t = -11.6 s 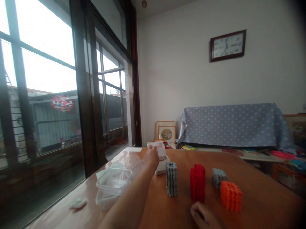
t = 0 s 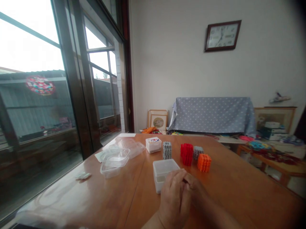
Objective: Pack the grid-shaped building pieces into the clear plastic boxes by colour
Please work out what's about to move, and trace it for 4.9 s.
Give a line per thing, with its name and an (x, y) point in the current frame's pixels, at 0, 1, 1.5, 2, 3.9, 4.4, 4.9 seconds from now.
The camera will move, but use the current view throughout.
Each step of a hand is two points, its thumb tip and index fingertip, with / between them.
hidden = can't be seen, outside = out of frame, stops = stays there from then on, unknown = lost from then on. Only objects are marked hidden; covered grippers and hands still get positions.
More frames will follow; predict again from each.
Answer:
clear plastic box with hinged lid: (165, 174) (192, 183) (191, 185) (192, 187) (195, 187) stops
tall stack of grey grid pieces: (167, 151) (167, 151) (167, 151) (167, 151) (167, 153) (167, 154) (164, 161)
left hand: (185, 188)/(187, 174) (181, 156)/(181, 160) (181, 161)/(178, 158) (181, 164)/(178, 157) (168, 166)/(165, 150) (168, 166)/(165, 151) (165, 177)/(162, 161)
right hand: (183, 184)/(183, 184) (210, 191)/(211, 196) unknown

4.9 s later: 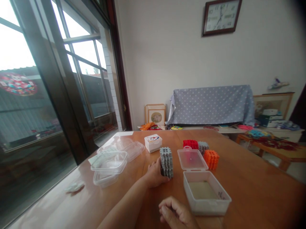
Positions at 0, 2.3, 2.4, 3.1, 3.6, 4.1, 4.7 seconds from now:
tall stack of grey grid pieces: (166, 163) (171, 184) stops
left hand: (169, 181)/(164, 162) (177, 203)/(173, 181) (177, 204)/(174, 184) (172, 206)/(170, 185) (173, 209)/(169, 184) (174, 211)/(171, 185) (174, 211)/(173, 187)

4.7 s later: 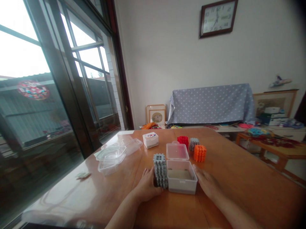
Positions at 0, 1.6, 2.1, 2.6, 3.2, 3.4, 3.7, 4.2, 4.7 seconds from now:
right hand: (194, 167)/(187, 168) (197, 167)/(193, 173) (197, 157)/(193, 158) (198, 152)/(195, 153) (164, 165)/(162, 152) (161, 166)/(160, 153) (161, 163)/(161, 157) (162, 163)/(159, 149) (161, 164)/(159, 154)

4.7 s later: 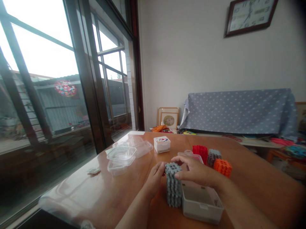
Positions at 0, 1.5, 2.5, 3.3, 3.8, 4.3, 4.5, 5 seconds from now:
grey grid piece: (173, 169) (193, 178) (190, 191) (188, 190) (188, 193) (188, 193) (188, 193) hidden
grey grid piece: hidden (173, 170) (173, 170) (173, 170) (173, 170) (173, 170) (175, 167) (188, 187)
right hand: (176, 176)/(173, 163) (197, 186)/(194, 175) (194, 198)/(190, 184) (190, 186)/(186, 187) (180, 177)/(179, 164) (177, 179)/(176, 168) (180, 175)/(179, 164) (197, 194)/(192, 182)

